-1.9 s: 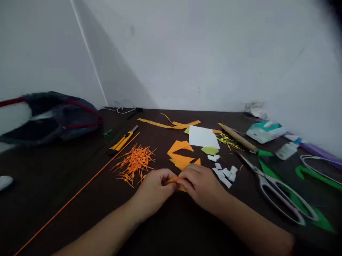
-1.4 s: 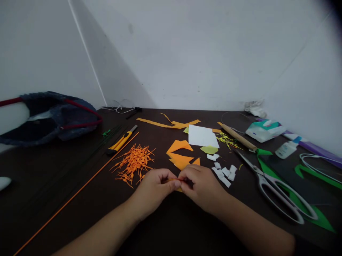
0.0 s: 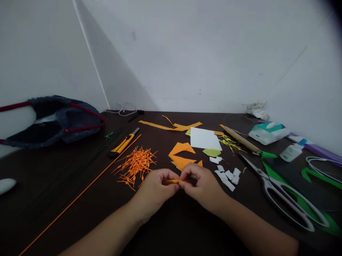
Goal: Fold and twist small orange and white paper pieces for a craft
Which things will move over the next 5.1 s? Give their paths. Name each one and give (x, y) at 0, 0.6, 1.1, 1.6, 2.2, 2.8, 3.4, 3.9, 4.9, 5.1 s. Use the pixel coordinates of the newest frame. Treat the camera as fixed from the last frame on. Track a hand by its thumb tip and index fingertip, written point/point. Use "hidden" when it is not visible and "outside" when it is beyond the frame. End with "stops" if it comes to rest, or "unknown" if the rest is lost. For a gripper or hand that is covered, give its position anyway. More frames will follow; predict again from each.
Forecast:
orange paper piece twisted into a thin strand: (173, 181) (172, 179) (179, 183) (180, 179) (174, 184) (179, 187) (179, 186) (177, 188) (181, 183) (178, 183)
left hand: (183, 186)/(183, 183) (181, 183)/(182, 183) (184, 192)/(187, 187) (178, 179)/(179, 184) (173, 172)/(179, 181) (175, 188)/(178, 192) (178, 188)/(176, 193) (177, 182)/(179, 192) (180, 183)/(183, 190) (178, 185)/(178, 186)
right hand: (184, 183)/(183, 182) (184, 179)/(176, 176) (184, 187)/(187, 184) (188, 182)/(193, 182) (189, 186)/(183, 188) (183, 189)/(182, 188) (183, 187)/(180, 189) (183, 189)/(179, 193) (187, 184)/(183, 187) (186, 182)/(183, 184)

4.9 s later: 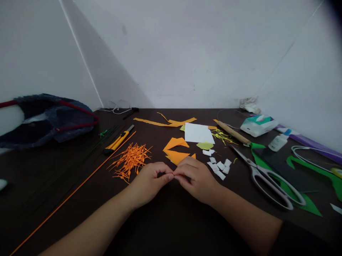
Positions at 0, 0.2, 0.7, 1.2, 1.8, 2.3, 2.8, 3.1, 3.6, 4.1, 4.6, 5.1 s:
left hand: (172, 175)/(175, 181) (170, 177)/(171, 177) (168, 176)/(168, 180) (167, 177)/(169, 181) (169, 172)/(168, 177) (171, 172)/(170, 179) (170, 172)/(168, 176) (174, 172)/(174, 175) (175, 176)/(170, 181) (173, 177)/(167, 179) (176, 176)/(171, 180) (178, 182)/(174, 188)
right hand: (178, 175)/(174, 178) (177, 174)/(175, 175) (177, 176)/(174, 179) (176, 177)/(173, 180) (173, 171)/(168, 166) (176, 162)/(177, 166) (171, 167)/(169, 166) (175, 165)/(171, 165) (175, 166)/(173, 168) (174, 167)/(173, 170) (182, 158)/(173, 164) (172, 169)/(182, 172)

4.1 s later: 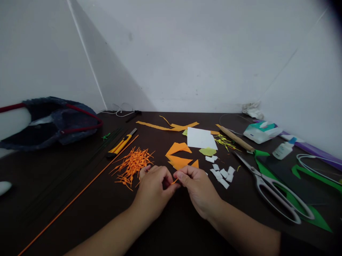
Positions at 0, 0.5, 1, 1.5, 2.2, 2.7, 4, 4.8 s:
left hand: (176, 185)/(170, 187) (180, 185)/(175, 189) (182, 191)/(178, 197) (181, 188)/(178, 196) (180, 186)/(181, 195) (179, 186)/(182, 195) (176, 187)/(171, 193) (175, 185)/(174, 191)
right hand: (177, 174)/(177, 178) (186, 166)/(177, 172) (176, 177)/(186, 181) (177, 177)/(182, 182) (181, 172)/(183, 176) (182, 171)/(181, 172) (182, 169)/(192, 181) (181, 172)/(181, 174)

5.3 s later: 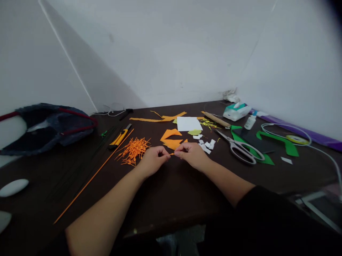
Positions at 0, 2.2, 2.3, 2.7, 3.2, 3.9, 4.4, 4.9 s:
orange paper triangle: hidden (181, 147) (181, 147) (179, 146) (175, 145) (174, 161) (180, 165) (170, 162)
small white paper piece: hidden (190, 147) (190, 147) (190, 147) (190, 147) (190, 147) (170, 149) (165, 144)
left hand: (169, 156)/(168, 160) (166, 153)/(168, 154) (170, 154)/(172, 154) (164, 152)/(170, 150) (166, 147)/(161, 135) (166, 155)/(168, 152) (175, 168)/(177, 170) (167, 156)/(165, 161)

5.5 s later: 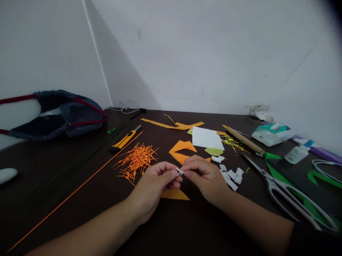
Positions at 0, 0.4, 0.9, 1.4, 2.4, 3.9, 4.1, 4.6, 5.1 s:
orange paper triangle: (176, 195) (176, 195) (176, 195) (176, 195) (176, 195) (178, 195) (178, 194) (175, 178) (181, 187)
left hand: (179, 171)/(179, 174) (180, 173)/(178, 173) (178, 174)/(183, 173) (180, 176)/(185, 177) (180, 171)/(182, 181) (171, 187)/(180, 183) (172, 188)/(175, 189) (172, 174)/(171, 164) (176, 184)/(176, 190)
right hand: (186, 172)/(182, 172) (182, 178)/(179, 174) (190, 172)/(190, 175) (183, 179)/(179, 180) (182, 174)/(177, 175) (199, 153)/(206, 165) (194, 159)/(195, 167) (195, 162)/(191, 158) (209, 169)/(206, 170)

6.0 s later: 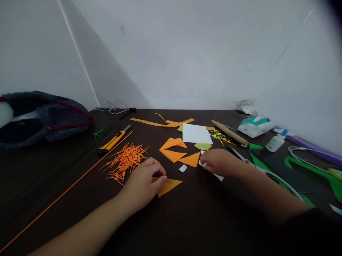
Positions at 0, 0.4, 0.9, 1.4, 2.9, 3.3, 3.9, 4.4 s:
small white paper piece: (203, 164) (193, 167) (168, 178) (160, 164) hidden hidden (157, 163) (157, 163)
small white paper piece: hidden (196, 170) (162, 209) (160, 209) (168, 176) (166, 178) (171, 176) hidden
left hand: (164, 176)/(165, 179) (166, 173)/(170, 169) (170, 170)/(170, 175) (158, 159)/(159, 153) (169, 174)/(168, 174) (168, 172)/(164, 171) (172, 175)/(173, 183) (171, 171)/(174, 184)
right hand: (207, 165)/(204, 166) (195, 167)/(196, 167) (178, 172)/(177, 169) (163, 209)/(160, 212) (171, 176)/(171, 179) (170, 178)/(170, 175) (173, 177)/(175, 178) (173, 175)/(165, 170)

